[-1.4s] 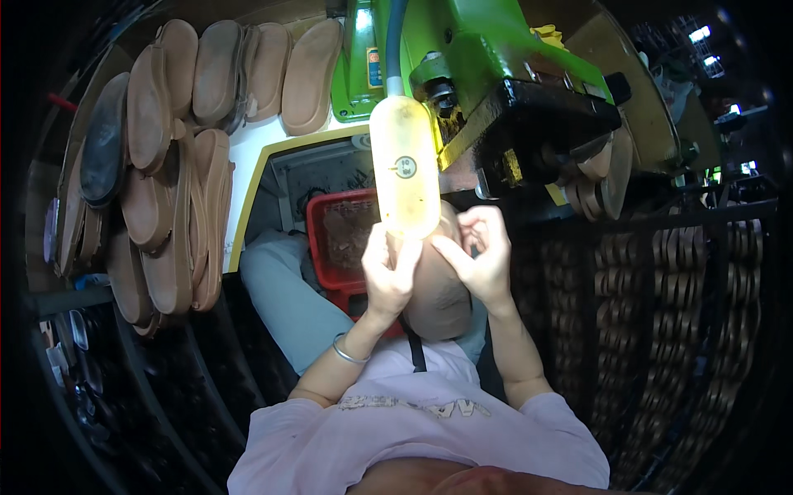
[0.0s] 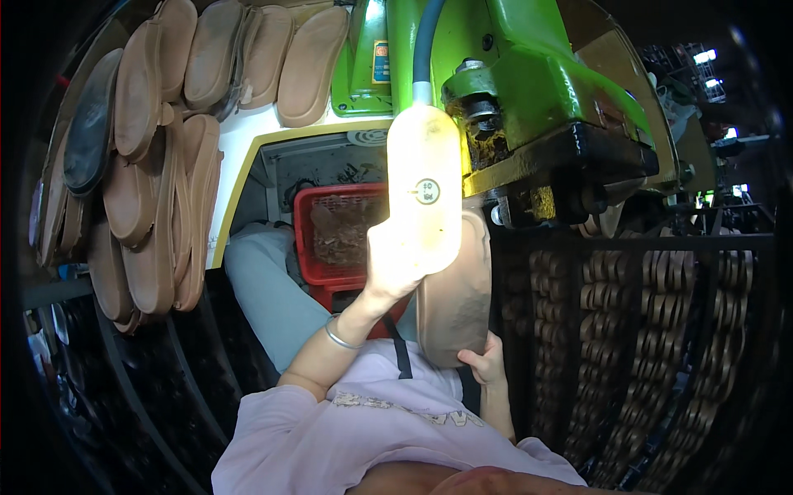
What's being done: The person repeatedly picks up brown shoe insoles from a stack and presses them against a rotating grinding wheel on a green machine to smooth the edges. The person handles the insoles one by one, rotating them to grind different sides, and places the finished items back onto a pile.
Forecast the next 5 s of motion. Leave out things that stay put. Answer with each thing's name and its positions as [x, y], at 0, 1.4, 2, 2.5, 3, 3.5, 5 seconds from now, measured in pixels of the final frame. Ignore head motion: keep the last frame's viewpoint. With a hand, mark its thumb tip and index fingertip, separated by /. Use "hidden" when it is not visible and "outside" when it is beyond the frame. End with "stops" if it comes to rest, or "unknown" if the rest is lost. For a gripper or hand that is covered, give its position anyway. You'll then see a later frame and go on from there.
dark-stained brown insole: [455, 287] [449, 287] [468, 296] [522, 285] [665, 222] [626, 201] [626, 201]
tan brown insole: [265, 56] [265, 56] [265, 56] [265, 56] [265, 56] [265, 56] [406, 292]
left hand: [441, 239]/[435, 229] [443, 270]/[428, 241] [402, 240]/[395, 226] [437, 266]/[428, 227] [483, 287]/[483, 272] [282, 138]/[263, 126] [395, 255]/[389, 228]
right hand: [459, 352]/[462, 327] [452, 322]/[452, 310] [510, 347]/[511, 335] [566, 300]/[566, 292] [632, 224]/[636, 217] [624, 237]/[626, 234] [424, 322]/[424, 307]

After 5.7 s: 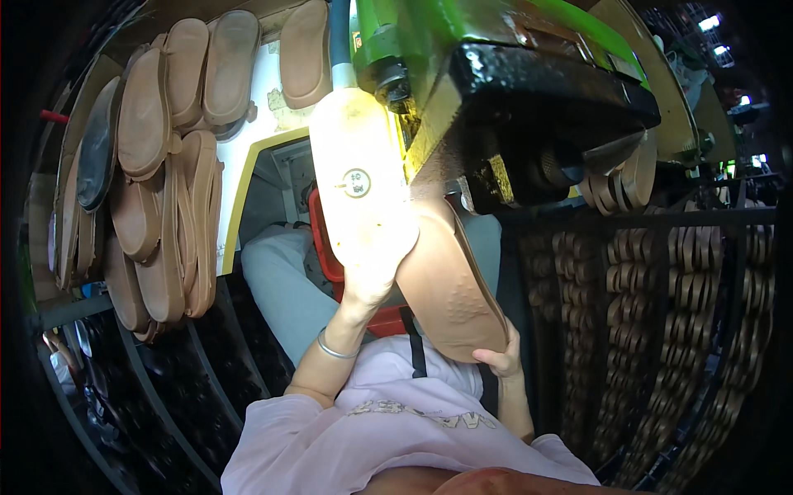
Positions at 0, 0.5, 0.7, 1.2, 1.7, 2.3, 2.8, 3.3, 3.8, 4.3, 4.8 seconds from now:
tan brown insole: [449, 282] [447, 277] [462, 268] [455, 235] [375, 246] [373, 280] [436, 278] [454, 248] [430, 242] [455, 247] [434, 236]
left hand: [408, 230]/[409, 234] [411, 230]/[412, 229] [402, 235]/[405, 221] [382, 237]/[382, 216] [309, 253]/[314, 235] [353, 317]/[353, 287] [433, 228]/[429, 209] [395, 241]/[386, 214] [406, 235]/[400, 220] [423, 234]/[426, 224] [388, 235]/[386, 219]
right hand: [475, 352]/[480, 314] [486, 347]/[499, 322] [530, 323]/[544, 299] [581, 199]/[587, 178] [522, 195]/[522, 172] [423, 217]/[430, 194] [435, 329]/[440, 302] [546, 283]/[557, 261] [553, 245]/[562, 225] [568, 281]/[573, 264] [571, 209]/[577, 188]

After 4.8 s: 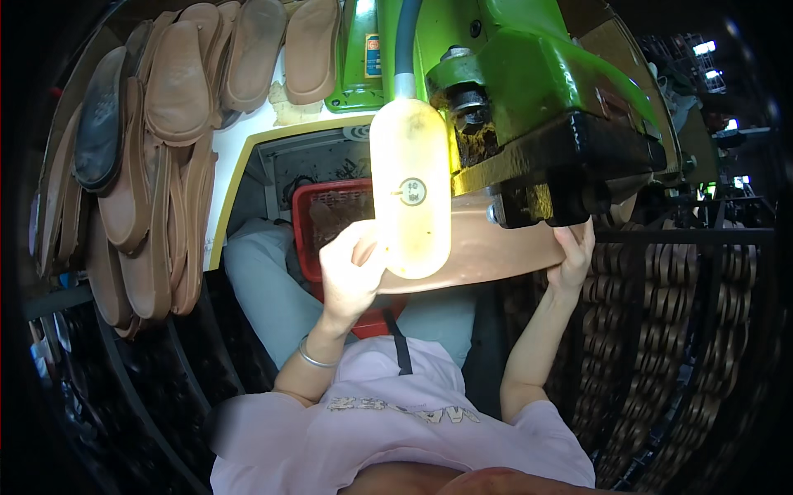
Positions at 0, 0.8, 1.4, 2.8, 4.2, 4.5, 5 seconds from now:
tan brown insole: [468, 247] [359, 281] [430, 251] [398, 294] [538, 111] [524, 101] [564, 186]
left hand: [387, 240]/[386, 224] [270, 288]/[271, 278] [405, 231]/[393, 223] [393, 263]/[385, 244] [466, 118]/[460, 92] [463, 117]/[449, 92] [486, 205]/[484, 176]
right hand: [560, 224]/[566, 204] [432, 234]/[435, 206] [519, 205]/[516, 194] [437, 233]/[447, 223] [527, 146]/[548, 155] [514, 140]/[536, 143] [626, 199]/[634, 181]

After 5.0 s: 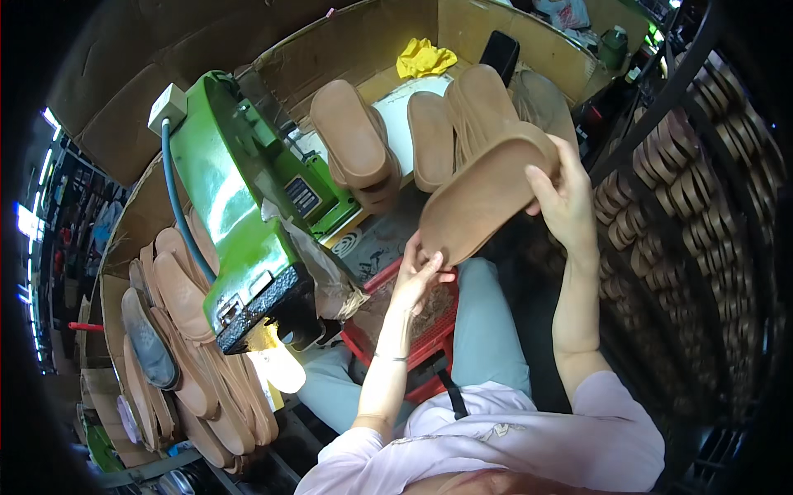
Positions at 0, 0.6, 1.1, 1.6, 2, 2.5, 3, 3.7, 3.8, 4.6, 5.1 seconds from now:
tan brown insole: [487, 194] [424, 149] [415, 135] [426, 126] hidden hidden hidden hidden hidden hidden hidden
grayish brown insole: [218, 249] [218, 249] [218, 249] [218, 249] [218, 249] [269, 375] [424, 350] [441, 319] [444, 305] [365, 348] [365, 377]
left hand: [437, 260]/[429, 232] [442, 205]/[431, 192] [436, 164]/[429, 163] [433, 193]/[442, 202] [240, 270]/[252, 271] [293, 399]/[278, 401] [399, 325]/[395, 316] [381, 332]/[380, 321] [385, 331]/[384, 316] [337, 380]/[331, 362] [364, 418]/[357, 401]
right hand: [529, 169]/[531, 141] [447, 182]/[435, 177] [447, 183]/[442, 178] [453, 176]/[446, 176] [459, 180]/[453, 184] [422, 313]/[413, 299] [469, 386]/[463, 372] [542, 289]/[544, 265] [541, 247]/[540, 225] [442, 241]/[432, 220] [385, 317]/[375, 284]

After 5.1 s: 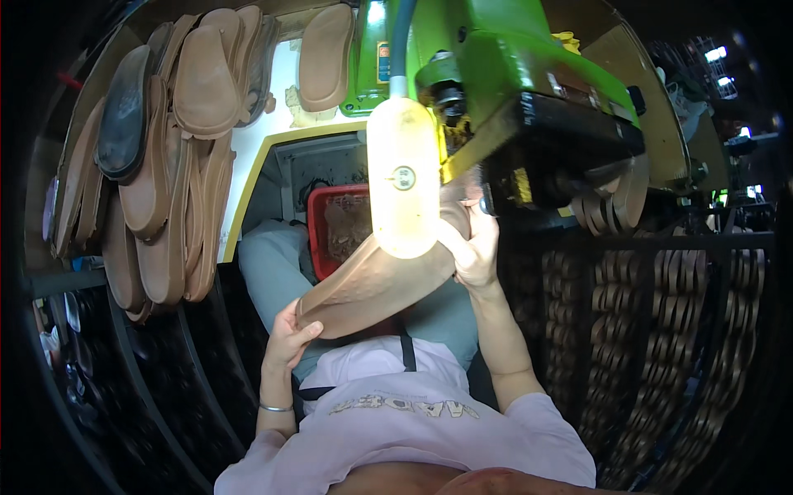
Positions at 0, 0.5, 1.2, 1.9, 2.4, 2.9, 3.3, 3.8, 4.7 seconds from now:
grayish brown insole: [382, 278] [419, 247] [386, 284] [459, 281] [479, 250] [408, 257] [365, 277] [432, 249] [407, 293]
left hand: [323, 320]/[321, 296] [377, 255]/[376, 222] [367, 315]/[365, 277] [415, 247]/[407, 218] [413, 252]/[405, 214] [338, 259]/[337, 235] [276, 293]/[276, 277] [401, 234]/[386, 220] [390, 313]/[376, 309]
right hand: [437, 228]/[446, 190] [524, 196]/[528, 188] [424, 220]/[434, 200] [492, 338]/[499, 318] [566, 232]/[569, 217] [510, 208]/[511, 187] [442, 230]/[450, 199] [525, 203]/[519, 190] [424, 225]/[430, 205]

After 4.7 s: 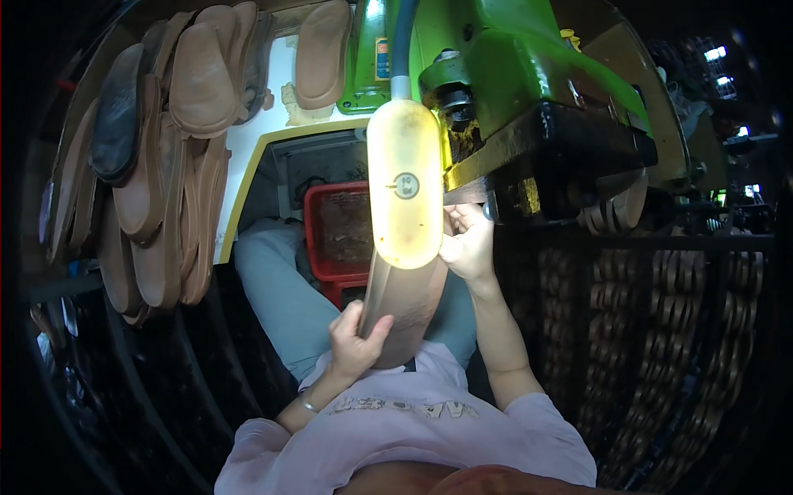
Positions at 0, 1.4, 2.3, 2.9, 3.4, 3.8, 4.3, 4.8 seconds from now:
grayish brown insole: [406, 295] [430, 265] [482, 267] [451, 266] [463, 282] [558, 203] [542, 95] hidden
light brown insole: [322, 54] [322, 54] [322, 54] [322, 54] hidden hidden hidden [339, 265]
left hand: [389, 314]/[375, 310] [434, 236]/[426, 212] [376, 275]/[395, 257] [346, 274]/[363, 260] [358, 272]/[377, 257] [275, 144]/[271, 130] [306, 166]/[302, 149] [304, 271]/[285, 248]
right hand: [424, 226]/[430, 206] [470, 226]/[491, 218] [541, 273]/[567, 243] [519, 271]/[532, 234] [506, 283]/[519, 263] [543, 279]/[534, 269] [508, 167]/[500, 158] [415, 261]/[425, 218]

